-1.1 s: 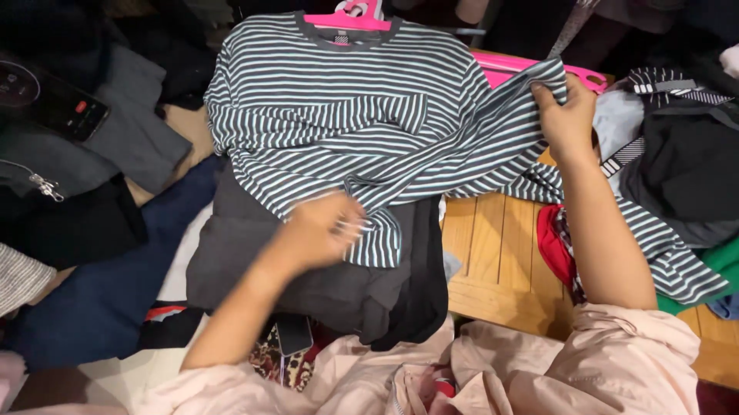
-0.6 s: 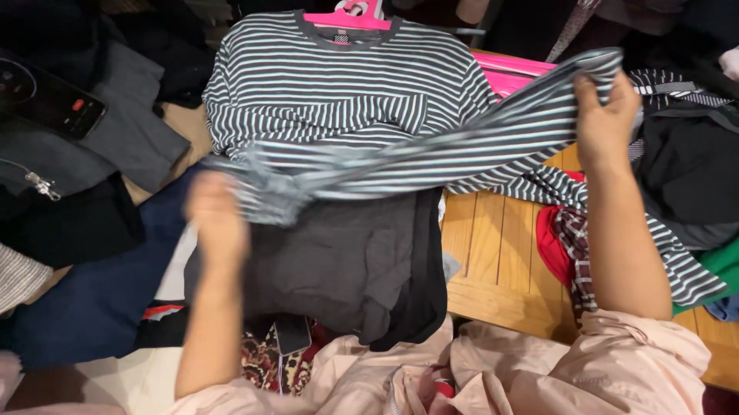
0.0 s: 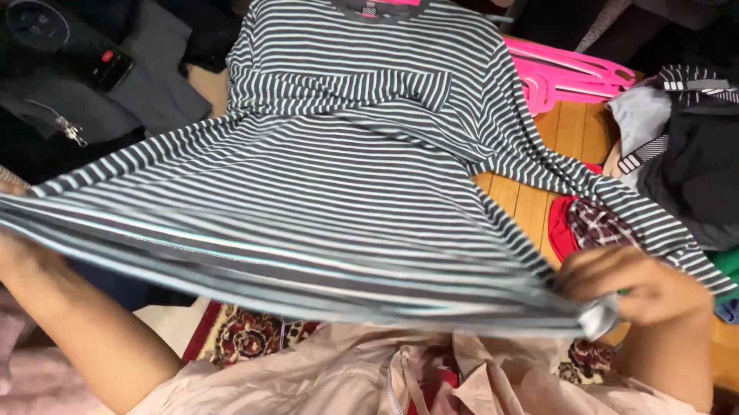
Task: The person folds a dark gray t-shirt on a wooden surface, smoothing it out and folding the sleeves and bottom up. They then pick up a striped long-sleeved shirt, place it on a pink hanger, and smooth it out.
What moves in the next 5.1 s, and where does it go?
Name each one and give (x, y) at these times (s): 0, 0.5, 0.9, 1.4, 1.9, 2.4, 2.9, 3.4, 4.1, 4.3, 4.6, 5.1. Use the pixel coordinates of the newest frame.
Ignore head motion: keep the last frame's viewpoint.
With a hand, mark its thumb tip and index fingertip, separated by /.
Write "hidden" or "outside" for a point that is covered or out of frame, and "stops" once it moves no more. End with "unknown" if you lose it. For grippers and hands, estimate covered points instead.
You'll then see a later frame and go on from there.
striped long-sleeved shirt: (360, 144) (352, 153) (358, 151) (358, 149) (361, 148) (361, 140) (359, 143) (356, 142) (372, 123) (396, 122) (397, 120) (401, 116)
left hand: outside/(12, 178) (191, 205)/(195, 211) (305, 111)/(303, 97) (310, 105)/(311, 97) (302, 119)/(305, 106) (251, 75)/(264, 49) (321, 103)/(309, 103) (521, 160)/(533, 141) (636, 220)/(636, 217) (699, 216)/(685, 215) (726, 277)/outside outside
right hand: (602, 305)/(569, 314) (468, 316)/(447, 300) (445, 113)/(446, 101) (470, 35)/(470, 29) (417, 64)/(429, 58) outside (458, 107)/(460, 90) (616, 211)/(627, 199) (686, 290)/(691, 287) outside outside/(738, 283) outside

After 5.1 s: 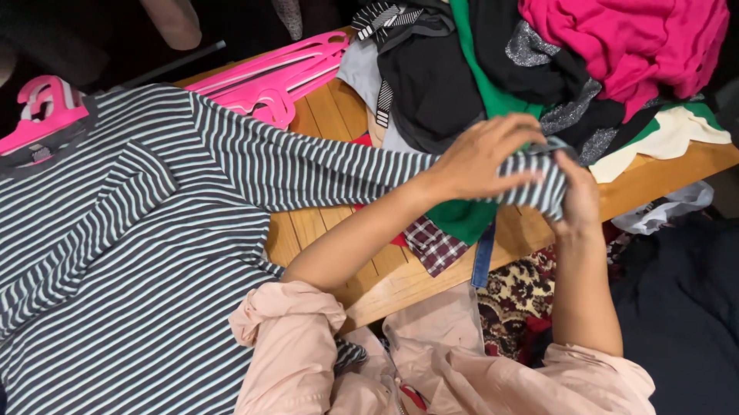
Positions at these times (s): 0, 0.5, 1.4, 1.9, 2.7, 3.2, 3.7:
striped long-sleeved shirt: (119, 271) (118, 272) (116, 309) (133, 303) (160, 281) (147, 284) (132, 285)
left hand: (538, 185)/(545, 145) (534, 160)/(551, 155) (410, 109)/(417, 93) outside outside (27, 218)/(11, 209) (81, 216)/(60, 194)
right hand: (555, 148)/(545, 168) (513, 175)/(541, 136) (408, 155)/(407, 140) (261, 154)/(275, 153) (163, 157)/(170, 146) (168, 137)/(173, 125) (149, 247)/(129, 212)

